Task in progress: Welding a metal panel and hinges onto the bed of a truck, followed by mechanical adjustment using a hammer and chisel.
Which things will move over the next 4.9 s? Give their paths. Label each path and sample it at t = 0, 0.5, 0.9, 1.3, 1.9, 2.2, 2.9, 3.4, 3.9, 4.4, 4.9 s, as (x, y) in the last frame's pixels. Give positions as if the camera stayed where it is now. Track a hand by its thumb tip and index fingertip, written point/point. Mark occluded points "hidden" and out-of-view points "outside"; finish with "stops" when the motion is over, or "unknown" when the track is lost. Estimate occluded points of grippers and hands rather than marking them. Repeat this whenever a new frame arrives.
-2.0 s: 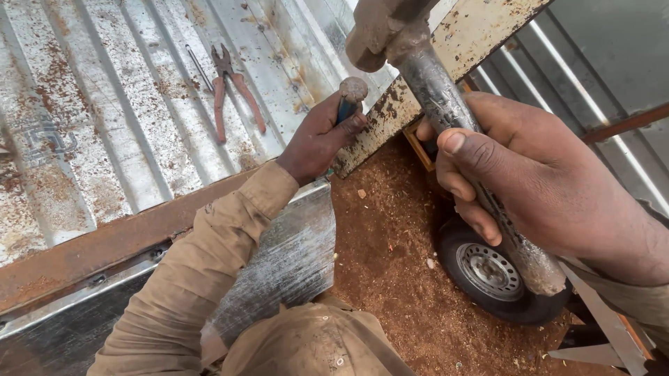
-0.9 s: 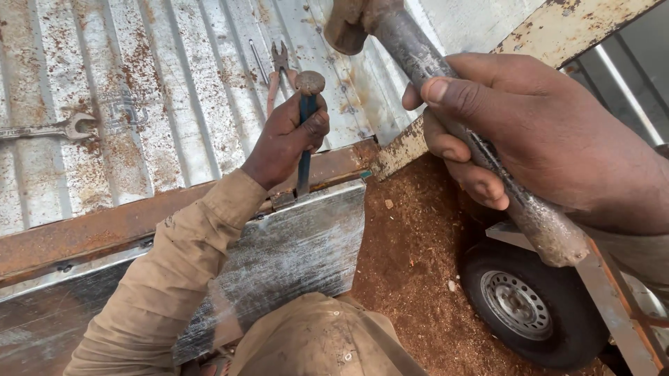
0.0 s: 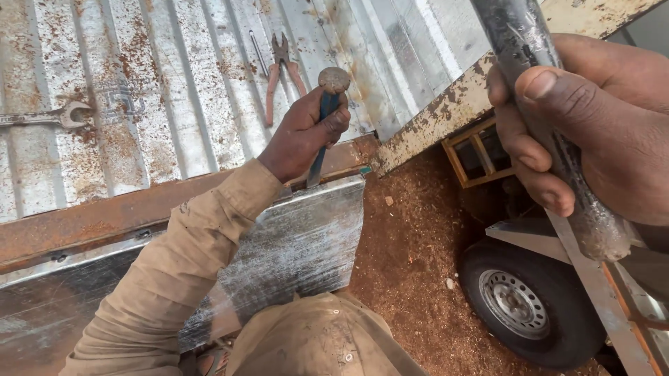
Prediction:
short sledge hammer with metal handle: (528, 68) (432, 96) (446, 97) (504, 91) (451, 108) (463, 90) (485, 189) (493, 248) (444, 313) (416, 260) (272, 192)
blue cold chisel: (325, 123) (350, 120) (353, 114) (368, 115) (295, 136) (295, 141) (287, 229) (305, 256) (318, 248) (282, 273) outside
left hand: (346, 113)/(343, 116) (373, 114)/(367, 115) (377, 114)/(370, 116) (392, 113)/(383, 116) (321, 129)/(316, 130) (318, 133)/(312, 137) (326, 234)/(306, 236) (339, 236)/(318, 254) (347, 237)/(330, 251) (310, 258)/(298, 274) (239, 374)/outside
right hand: (526, 81)/(493, 114) (458, 99)/(466, 132) (462, 113)/(479, 150) (510, 113)/(498, 136) (469, 137)/(443, 161) (462, 121)/(441, 137) (510, 233)/(480, 242) (525, 306)/(493, 298) outside/(463, 375) (427, 318)/(424, 321) (297, 231)/(300, 206)

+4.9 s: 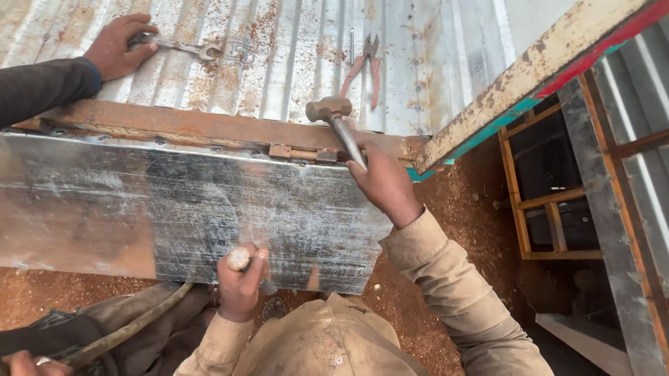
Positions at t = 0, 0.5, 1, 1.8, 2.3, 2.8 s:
short sledge hammer with metal handle: (343, 131) (340, 113) (340, 113) (340, 113) (361, 91) (337, 92)
blue cold chisel: (247, 266) (264, 295) (235, 328) (327, 188) (328, 110) (295, 91)
welding electrode holder with rod: hidden (118, 252) (198, 224) (536, 354) (501, 324) (470, 289)
olive welding cable: (131, 329) (131, 329) (304, 330) (429, 330) (451, 310) (447, 299)
left hand: (261, 253)/(255, 270) (141, 302)/(173, 290) (127, 257)/(158, 250) (350, 185)/(351, 149) (362, 102)/(356, 87) (315, 94)/(312, 58)
right hand: (349, 164)/(359, 149) (235, 272)/(211, 250) (174, 264)/(163, 249) (554, 373)/(504, 357) (532, 337)/(490, 325) (506, 302)/(479, 273)

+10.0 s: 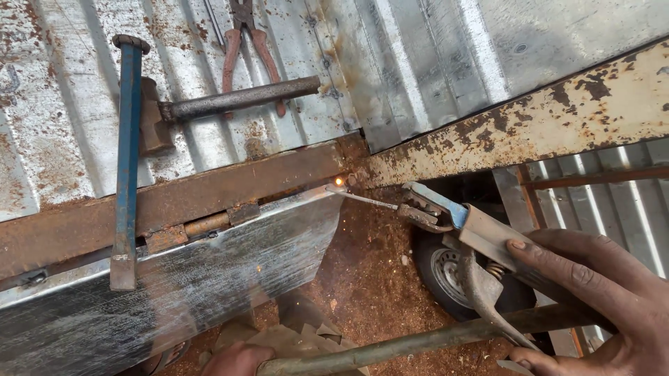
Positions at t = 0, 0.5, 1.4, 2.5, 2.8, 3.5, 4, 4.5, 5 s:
welding electrode holder with rod: (483, 235) (452, 234) (436, 230) (438, 227) (439, 225) (448, 228) (438, 227) stops
olive welding cable: (392, 349) (381, 350) stops
right hand: (511, 355)/(517, 253) (494, 350)/(484, 248) (482, 338)/(465, 240) (490, 336)/(471, 236) (485, 332)/(472, 232) (492, 335)/(479, 236) (491, 337)/(470, 236) (491, 335)/(468, 235) (484, 335)/(467, 233)

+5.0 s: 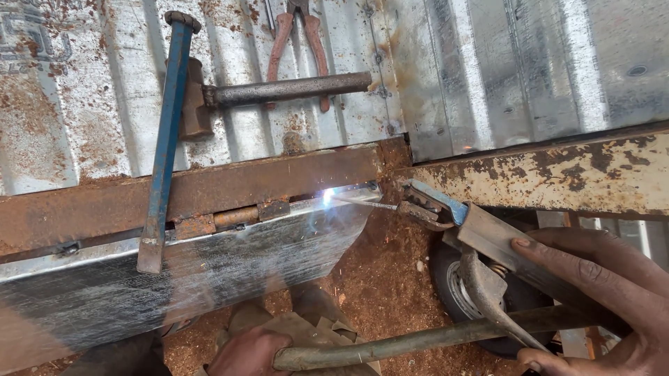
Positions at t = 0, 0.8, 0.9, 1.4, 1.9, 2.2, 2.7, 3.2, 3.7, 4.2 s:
welding electrode holder with rod: (483, 234) (493, 239) (493, 238) (484, 234) (482, 234) (524, 241) (503, 262) (486, 255) outside outside
olive welding cable: (397, 345) (398, 345) (397, 344) (398, 343) (398, 343) (398, 338) (382, 305) (380, 278) outside (263, 370)
left hand: (287, 369)/(283, 357) (288, 371)/(285, 356) (288, 373)/(286, 356) (293, 373)/(287, 357) (291, 368)/(289, 354) (291, 367)/(288, 348) (280, 348)/(279, 331) (310, 332)/(307, 318) outside/(378, 347) outside
right hand: (520, 358)/(521, 250) (529, 364)/(529, 256) (529, 364)/(526, 256) (523, 357)/(519, 252) (522, 355)/(519, 250) (578, 319)/(563, 253) (536, 331)/(535, 256) (530, 295)/(499, 220) outside/(411, 362) outside

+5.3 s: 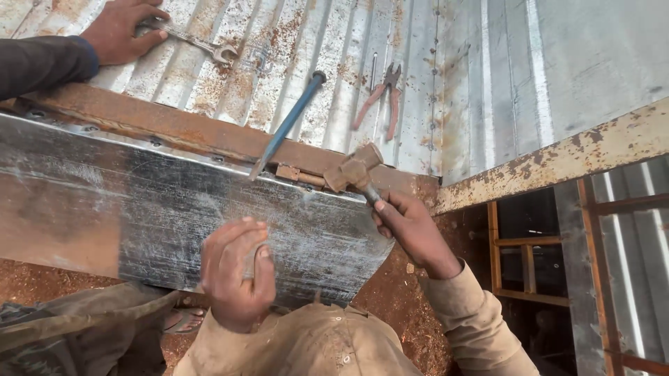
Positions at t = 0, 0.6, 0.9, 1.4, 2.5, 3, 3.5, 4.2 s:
short sledge hammer with metal handle: (366, 186) (452, 293) (448, 287) (449, 274) (565, 139) outside (575, 135) (577, 143)
blue cold chisel: (287, 124) (319, 83) (410, 112) (391, 140) (404, 126) (420, 141) (415, 137) (405, 141)
left hand: (257, 241)/(252, 231) (324, 89)/(316, 80) (424, 107)/(433, 73) (393, 143)/(414, 112) (406, 126)/(426, 104) (422, 140)/(445, 113) (418, 134)/(437, 114) (406, 141)/(431, 115)
right hand: (377, 205)/(376, 215) (461, 312)/(458, 315) (460, 302)/(461, 312) (460, 294)/(457, 301) (564, 201)/(601, 137) (614, 157)/(637, 135) (568, 185)/(601, 128) (571, 186)/(601, 108)

